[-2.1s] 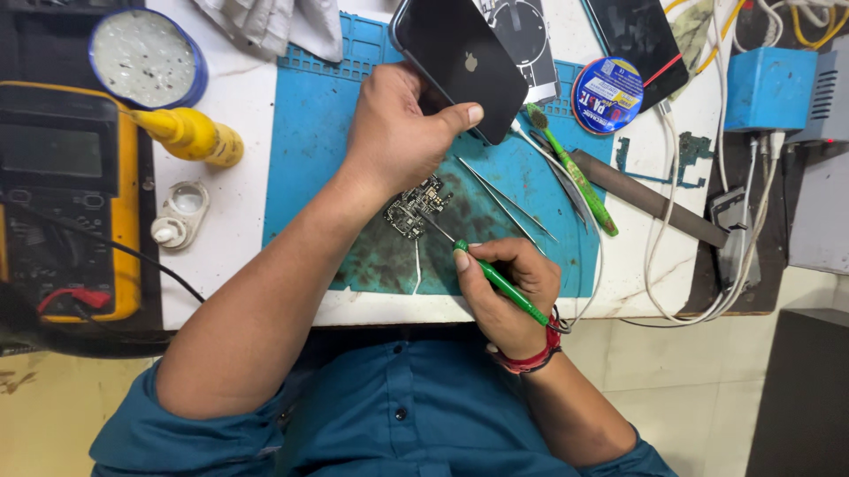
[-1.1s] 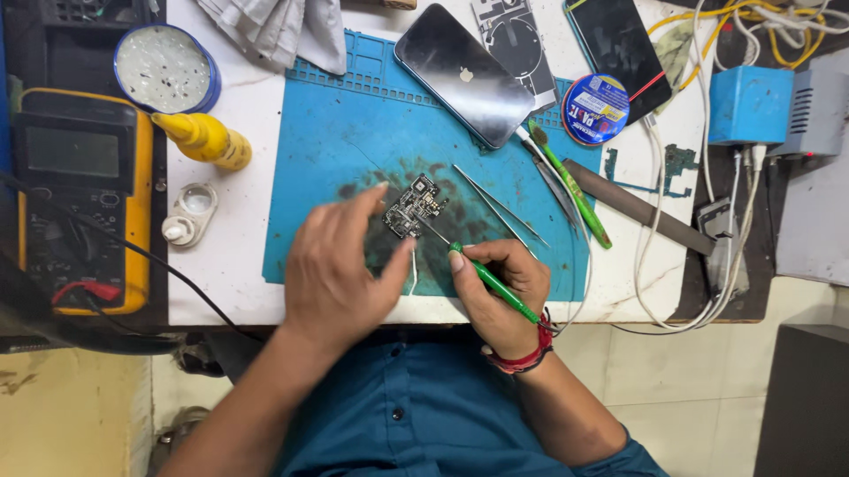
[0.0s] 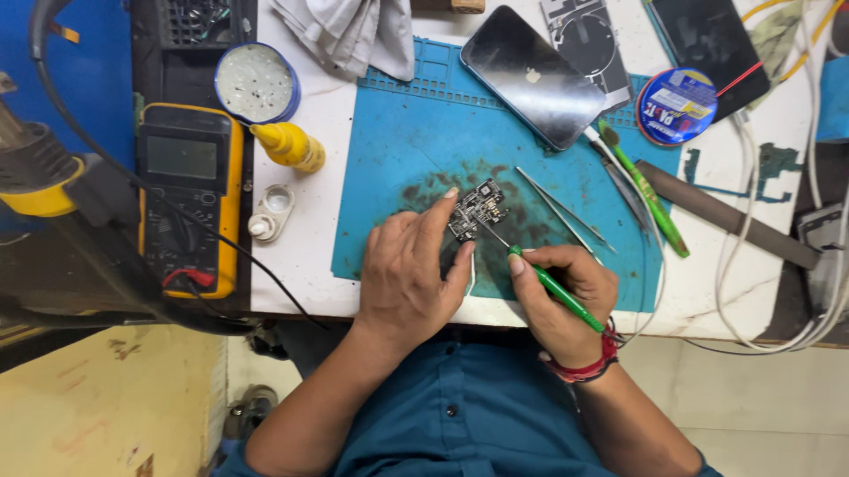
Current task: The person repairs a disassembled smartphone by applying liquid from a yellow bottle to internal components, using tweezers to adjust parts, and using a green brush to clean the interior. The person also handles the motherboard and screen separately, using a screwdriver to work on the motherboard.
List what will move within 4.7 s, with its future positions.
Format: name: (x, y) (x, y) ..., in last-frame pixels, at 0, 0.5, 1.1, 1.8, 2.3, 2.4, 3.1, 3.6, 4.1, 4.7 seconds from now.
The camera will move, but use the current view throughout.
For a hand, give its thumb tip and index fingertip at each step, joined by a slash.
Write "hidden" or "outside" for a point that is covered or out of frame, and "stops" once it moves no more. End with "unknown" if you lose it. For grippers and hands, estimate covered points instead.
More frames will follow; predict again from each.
green-handled pointed tool: (548, 281) (549, 281) (547, 284) (548, 280) (544, 279) (549, 279) (636, 305) (757, 301) (713, 324) (547, 282)
right hand: (519, 260)/(529, 254) (520, 260)/(531, 256) (518, 260)/(528, 256) (519, 259)/(528, 254) (519, 258)/(528, 254) (520, 258)/(530, 254) (617, 272)/(633, 268) (740, 271)/(751, 275) (699, 284)/(716, 285) (518, 260)/(527, 254)

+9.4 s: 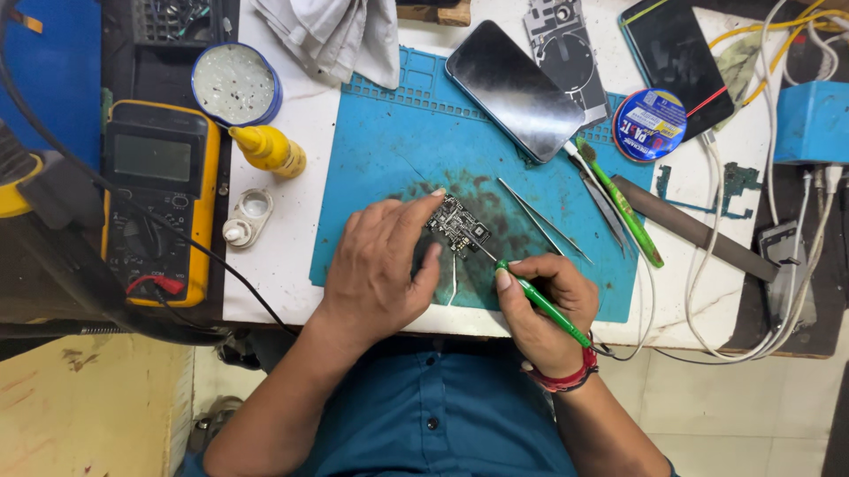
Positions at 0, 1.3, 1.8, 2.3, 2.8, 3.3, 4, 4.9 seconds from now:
left hand: (435, 249)/(439, 189) (457, 253)/(444, 187) (456, 253)/(444, 187) (456, 253)/(444, 187) (457, 253)/(444, 186) (458, 253)/(445, 187) (457, 253)/(444, 187) (457, 266)/(449, 187)

